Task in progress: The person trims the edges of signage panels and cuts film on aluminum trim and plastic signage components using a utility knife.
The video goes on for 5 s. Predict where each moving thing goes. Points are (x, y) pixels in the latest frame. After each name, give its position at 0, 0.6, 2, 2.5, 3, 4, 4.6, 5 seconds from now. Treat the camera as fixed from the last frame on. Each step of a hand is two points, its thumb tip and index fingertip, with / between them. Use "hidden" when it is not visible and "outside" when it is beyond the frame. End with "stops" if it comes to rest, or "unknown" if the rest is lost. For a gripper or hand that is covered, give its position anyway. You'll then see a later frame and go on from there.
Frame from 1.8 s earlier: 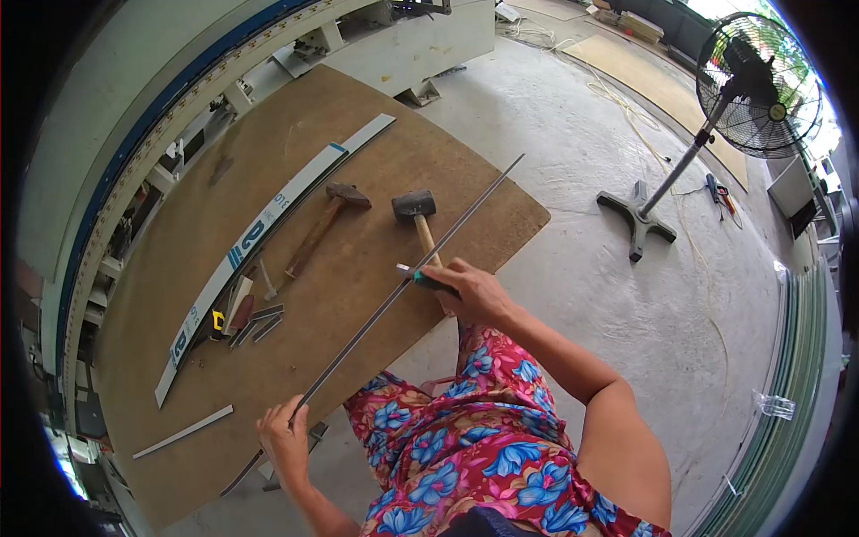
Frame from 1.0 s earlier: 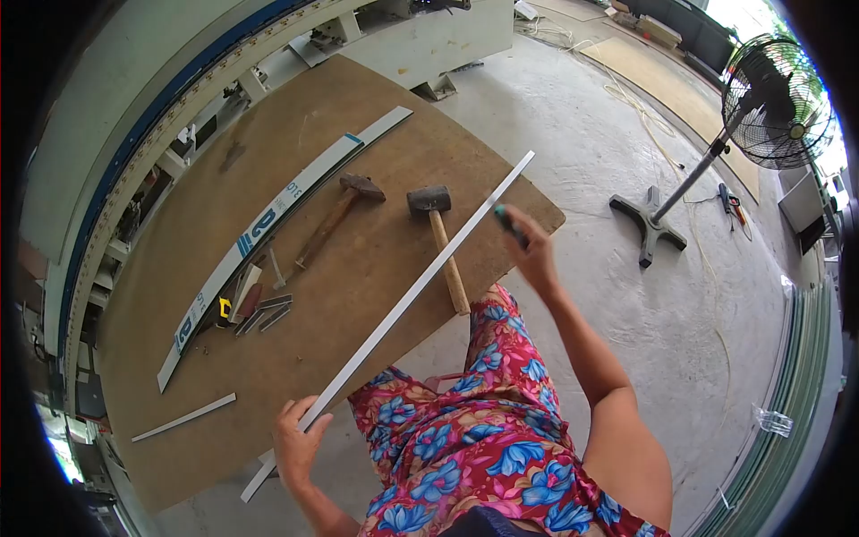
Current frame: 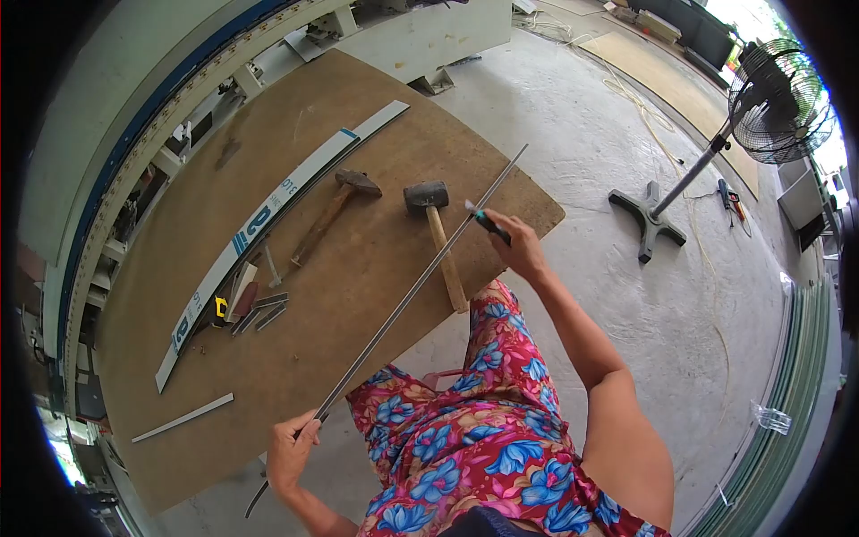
green and black utility knife: (490, 224) (535, 164) (514, 197) (484, 227) (487, 223) (506, 218) (479, 290) (562, 258)
long thin white trim strip: (397, 310) (404, 300) (360, 341) (258, 256) (239, 241) (245, 224) stops
long thin white trim strip: (181, 419) (181, 419) (181, 419) (181, 419) (181, 419) (181, 419) (307, 355) (344, 346)
left hand: (319, 421)/(320, 412) (315, 422)/(320, 421) (307, 428)/(302, 419) (219, 341)/(210, 332) (181, 311)/(167, 306) (233, 384)/(214, 392) (413, 329)/(388, 290) (392, 353)/(355, 311)
right hand: (494, 237)/(489, 211) (537, 173)/(541, 158) (512, 208)/(516, 187) (488, 240)/(487, 212) (492, 237)/(493, 209) (503, 227)/(508, 203) (457, 295)/(462, 258) (545, 252)/(543, 238)

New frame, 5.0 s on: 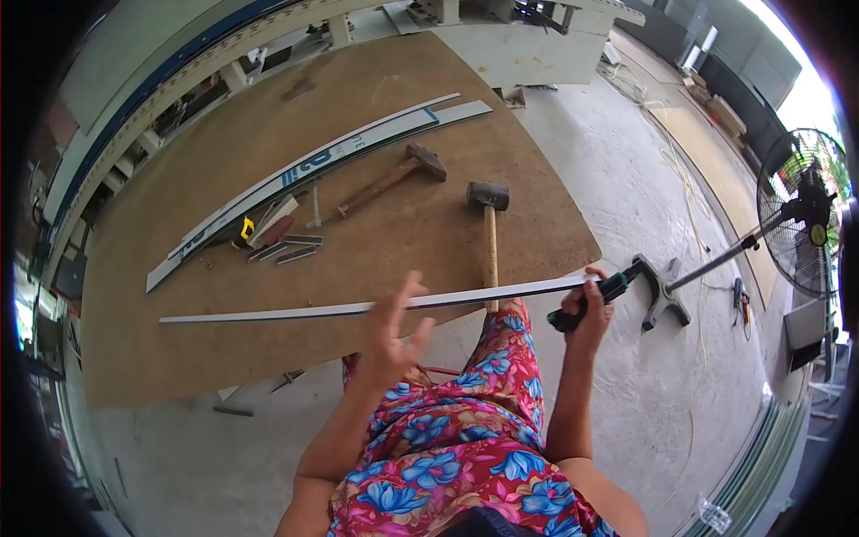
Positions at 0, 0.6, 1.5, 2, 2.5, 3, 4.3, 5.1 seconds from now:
green and black utility knife: (603, 291) (640, 279) (456, 312) (470, 306) (486, 304) (482, 318) (584, 217) (501, 283)
long thin white trim strip: (376, 306) (410, 298) (411, 314) (419, 314) (421, 316) (420, 319) (410, 317) (408, 317)
left hand: (429, 326)/(412, 274) (296, 321)/(295, 308) (399, 328)/(400, 312) (411, 326)/(412, 314) (412, 329)/(413, 312) (410, 333)/(411, 315) (383, 347)/(383, 333) (383, 346)/(378, 338)
right hand: (591, 281)/(591, 269) (642, 264)/(635, 254) (460, 332)/(457, 299) (476, 324)/(472, 293) (493, 320)/(489, 290) (486, 334)/(481, 304) (583, 227)/(586, 214) (506, 300)/(504, 269)

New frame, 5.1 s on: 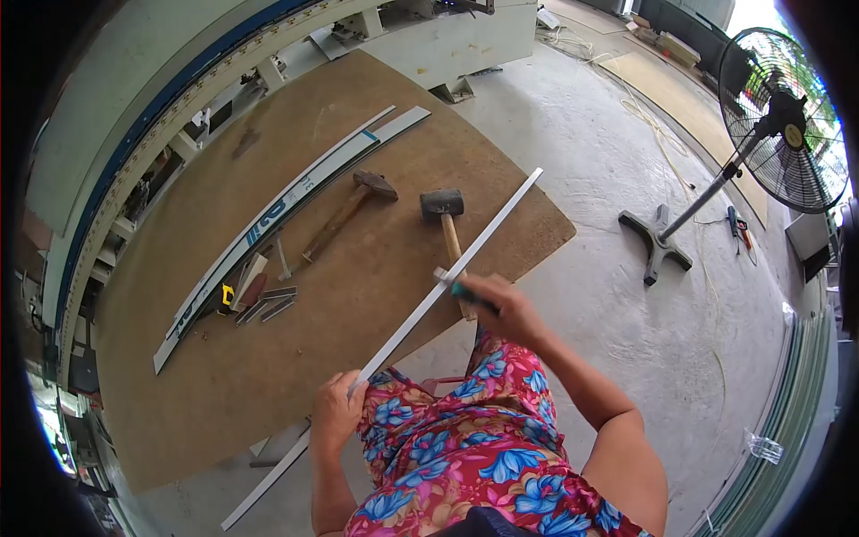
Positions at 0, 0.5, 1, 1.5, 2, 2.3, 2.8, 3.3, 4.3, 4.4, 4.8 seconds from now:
green and black utility knife: (464, 293) (463, 298) (513, 237) (541, 189) (574, 196) (586, 213) (581, 259) (471, 290) (491, 249) (471, 260) (380, 355)
long thin white trim strip: (393, 342) (393, 349) (394, 346) (392, 345) (281, 330) (171, 421) (299, 314) (374, 343) (366, 327) stops
left hand: (364, 382)/(359, 375) (359, 392)/(357, 388) (358, 392)/(356, 390) (353, 394)/(350, 403) (279, 369)/(287, 363) (103, 407)/(105, 374) (207, 349)/(209, 333) (400, 321)/(400, 309) (279, 384)/(291, 382) (288, 379)/(299, 375) (306, 372)/(316, 369)
right hand: (475, 308)/(463, 279) (474, 315)/(461, 286) (517, 249)/(513, 227) (543, 198)/(544, 183) (572, 193)/(577, 178) (587, 208)/(588, 194) (563, 266)/(555, 243) (462, 297)/(448, 290) (479, 258)/(479, 246) (466, 275)/(470, 249) (396, 370)/(374, 336)

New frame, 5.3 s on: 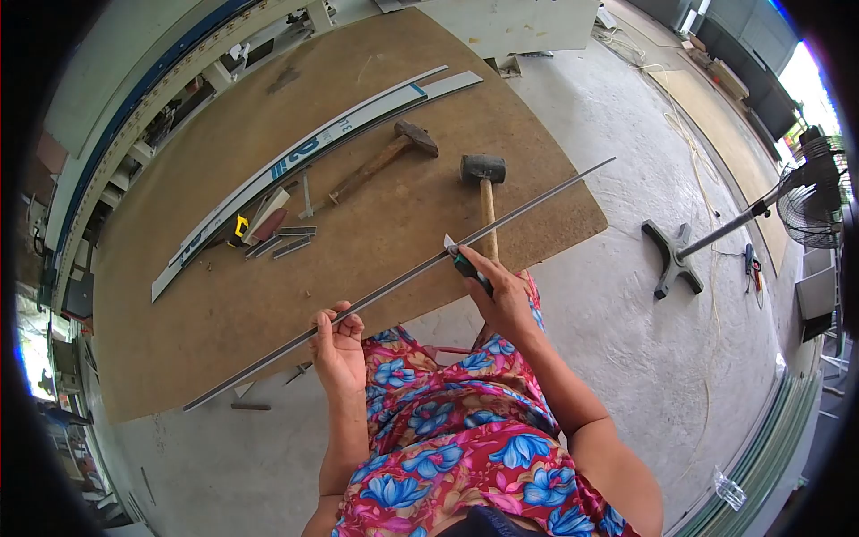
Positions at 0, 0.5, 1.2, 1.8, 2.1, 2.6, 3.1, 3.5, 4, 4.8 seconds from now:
green and black utility knife: (468, 267) (512, 235) (558, 201) (601, 179) (576, 190) (437, 288) (446, 283) (497, 256) (495, 255) (496, 262)
long thin white trim strip: (400, 279) (405, 274) (394, 268) (392, 267) (387, 267) (364, 287) (363, 291) (374, 282) (378, 280) (376, 288)
left hand: (320, 317)/(330, 315) (305, 319)/(317, 317) (251, 333)/(263, 331) (240, 336)/(249, 335) (243, 336)/(247, 325) (242, 350)/(245, 336) (238, 351)/(245, 345) (239, 344)/(245, 337) (238, 343)/(245, 338) (241, 355)/(248, 347)
right hand: (472, 284)/(468, 251) (514, 249)/(513, 219) (557, 213)/(560, 192) (598, 183)/(603, 174) (573, 200)/(583, 184) (446, 307)/(432, 265) (456, 301)/(443, 265) (498, 270)/(490, 239) (496, 272)/(493, 239) (497, 279)/(495, 247)

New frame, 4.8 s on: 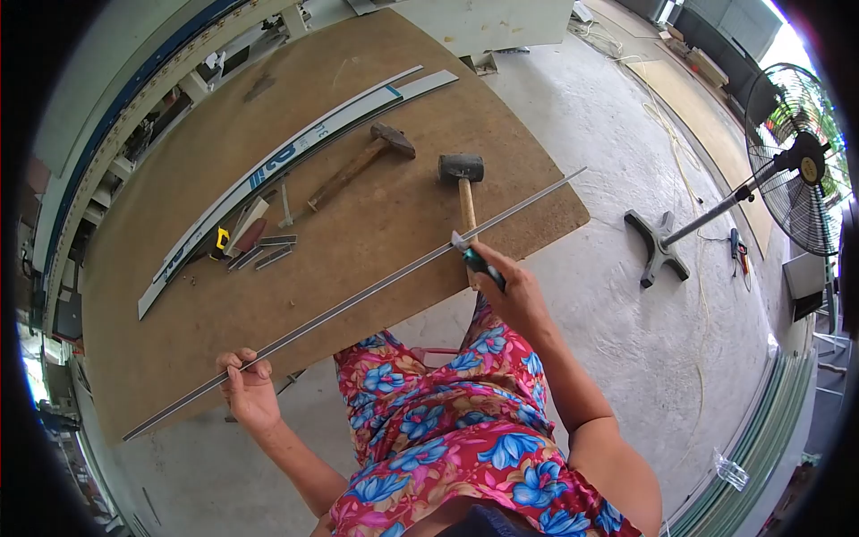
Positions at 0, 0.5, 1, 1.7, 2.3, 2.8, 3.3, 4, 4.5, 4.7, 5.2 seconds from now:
green and black utility knife: (478, 262) (497, 247) (479, 258) (489, 251) (489, 256) (502, 237) (527, 215) (541, 211) (544, 205) (554, 198) (581, 194)
long thin white trim strip: (358, 295) (357, 295) (360, 293) (358, 293) (360, 292) (356, 291) (353, 287) (350, 292) (349, 293) (351, 292) (320, 310)
left hand: (228, 371)/(234, 362) (227, 371)/(233, 363) (225, 369)/(231, 363) (227, 370)/(232, 361) (225, 370)/(231, 362) (209, 376)/(215, 367) (203, 371)/(208, 366) (206, 375)/(211, 370) (207, 375)/(212, 370) (207, 373)/(212, 367) (210, 365)/(222, 359)
right hand: (480, 279)/(476, 246) (500, 264)/(498, 234) (483, 273)/(480, 240) (490, 268)/(486, 237) (491, 272)/(487, 241) (507, 250)/(502, 223) (529, 226)/(527, 204) (540, 222)/(541, 203) (545, 215)/(546, 197) (554, 207)/(555, 190) (582, 205)/(586, 193)

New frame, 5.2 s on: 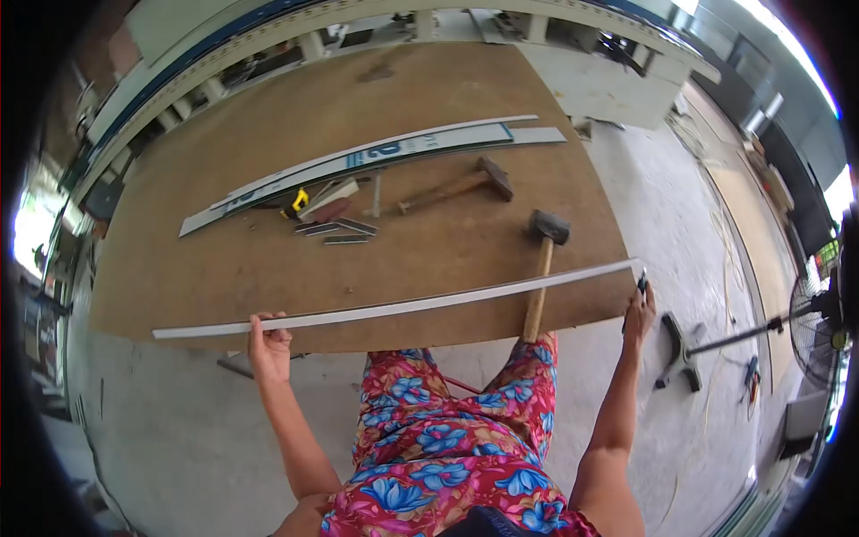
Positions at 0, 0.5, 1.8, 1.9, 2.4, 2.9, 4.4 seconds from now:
green and black utility knife: (640, 286) (604, 289) (594, 290) stops
long thin white trim strip: (393, 309) (333, 227) (350, 155) stops
yellow and black tape measure: (295, 203) (295, 203) (293, 207) (288, 217) (255, 268) hidden (257, 265)
bunch of cream and maroon sanding pieces: (329, 203) (329, 203) (329, 203) (329, 203) (329, 203) (329, 203) (297, 200)
left hand: (251, 314)/(266, 313) (225, 257)/(236, 255) (300, 208)/(281, 204) (294, 219)/(276, 215) (266, 270)/(240, 264) (279, 258)/(257, 238) (292, 220)/(281, 211)
right hand: (638, 296)/(644, 285) (598, 296)/(608, 280) stops

